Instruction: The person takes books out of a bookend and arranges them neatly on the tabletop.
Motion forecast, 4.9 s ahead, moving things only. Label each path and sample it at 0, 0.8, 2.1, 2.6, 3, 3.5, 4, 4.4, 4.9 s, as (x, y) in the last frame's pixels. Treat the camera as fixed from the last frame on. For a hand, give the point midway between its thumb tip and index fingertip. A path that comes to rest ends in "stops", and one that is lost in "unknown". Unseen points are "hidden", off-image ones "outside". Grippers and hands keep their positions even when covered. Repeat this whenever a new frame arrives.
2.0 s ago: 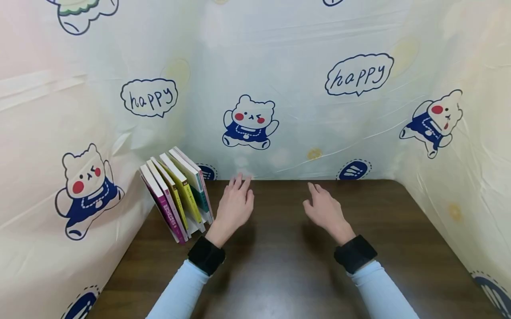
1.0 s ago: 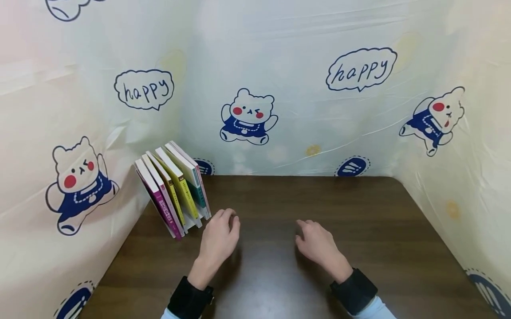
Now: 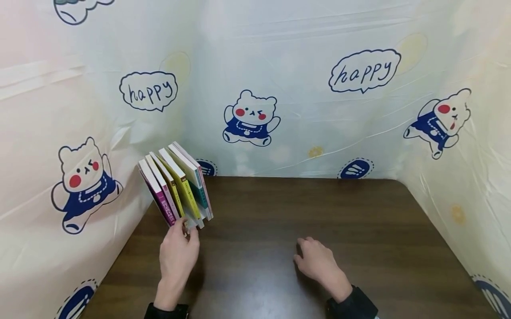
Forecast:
left hand: (181, 223) (166, 225) (162, 212) (160, 207) (159, 205) (158, 204) (160, 206) stops

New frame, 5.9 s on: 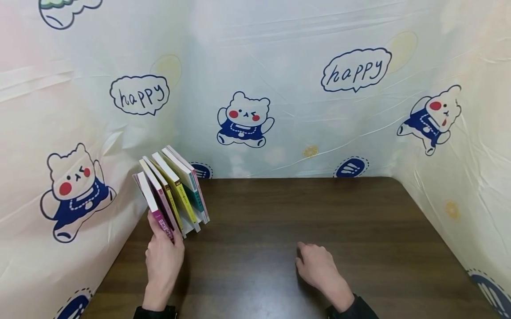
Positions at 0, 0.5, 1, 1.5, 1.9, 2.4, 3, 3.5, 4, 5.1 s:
magenta paperback book: (157, 212) (159, 210) (159, 214) (160, 219) (161, 219) (163, 219) (161, 222) (159, 224) (158, 226) (159, 233)
left hand: (155, 220) (155, 215) (155, 218) (156, 223) (158, 220) (158, 219) (155, 221) (153, 226) (154, 230) (154, 244)

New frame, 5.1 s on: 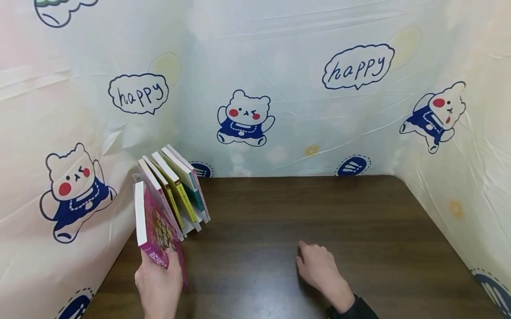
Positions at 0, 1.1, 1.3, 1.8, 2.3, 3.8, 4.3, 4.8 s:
magenta paperback book: (159, 233) (181, 230) (188, 228) (200, 226) (207, 223) (228, 225) (232, 224) (237, 222)
left hand: (154, 245) (176, 245) (181, 243) (193, 238) (199, 235) (214, 230) (217, 227) (222, 224)
right hand: (292, 252) (291, 252) (291, 253) (291, 252) (291, 253) (284, 257) (274, 237) (270, 227)

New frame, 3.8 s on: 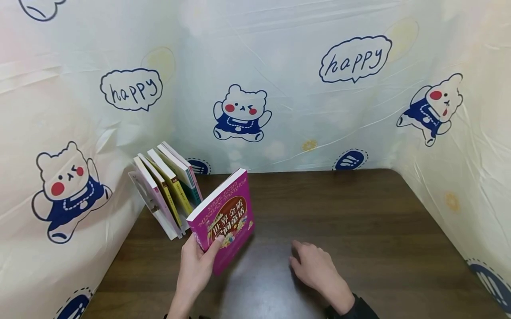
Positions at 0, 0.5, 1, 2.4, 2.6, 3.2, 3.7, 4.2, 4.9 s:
magenta paperback book: (226, 222) (230, 221) (235, 219) (250, 217) (251, 216) (252, 216) (252, 216) (255, 216) (261, 215)
left hand: (212, 228) (215, 224) (219, 221) (226, 213) (225, 211) (223, 210) (222, 211) (221, 211) (226, 208)
right hand: (283, 253) (272, 233) (268, 224) (267, 210) (267, 210) (268, 211) (269, 210) (272, 212) (276, 212)

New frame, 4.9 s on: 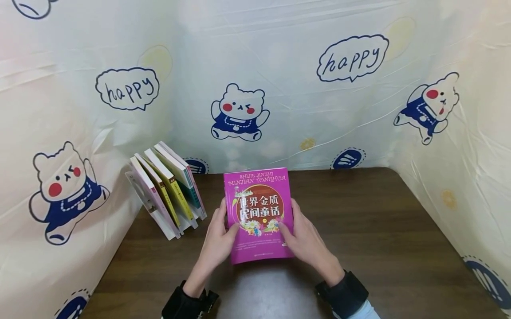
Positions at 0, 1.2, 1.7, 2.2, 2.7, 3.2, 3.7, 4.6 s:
magenta paperback book: (259, 214) (270, 213) (272, 215) (274, 216) (278, 217) (279, 218) stops
left hand: (224, 208) (237, 205) (241, 210) (246, 216) (248, 217) (251, 218) (254, 219) (253, 222)
right hand: (274, 211) (284, 210) (286, 212) (287, 214) (288, 216) stops

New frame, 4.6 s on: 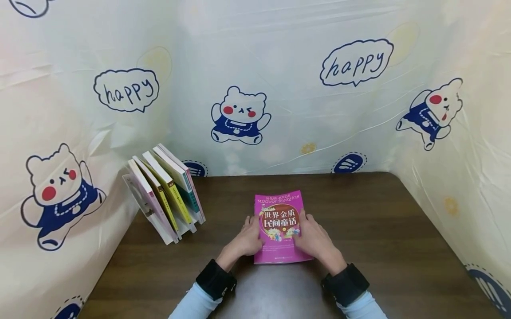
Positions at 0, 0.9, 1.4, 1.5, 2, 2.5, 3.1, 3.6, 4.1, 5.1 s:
left hand: (254, 226) (254, 227) (255, 235) (255, 237) (254, 250) unknown
right hand: (290, 224) (289, 229) (290, 232) (289, 233) (289, 245) (289, 249) (289, 248) (289, 246) (289, 245) (290, 240)

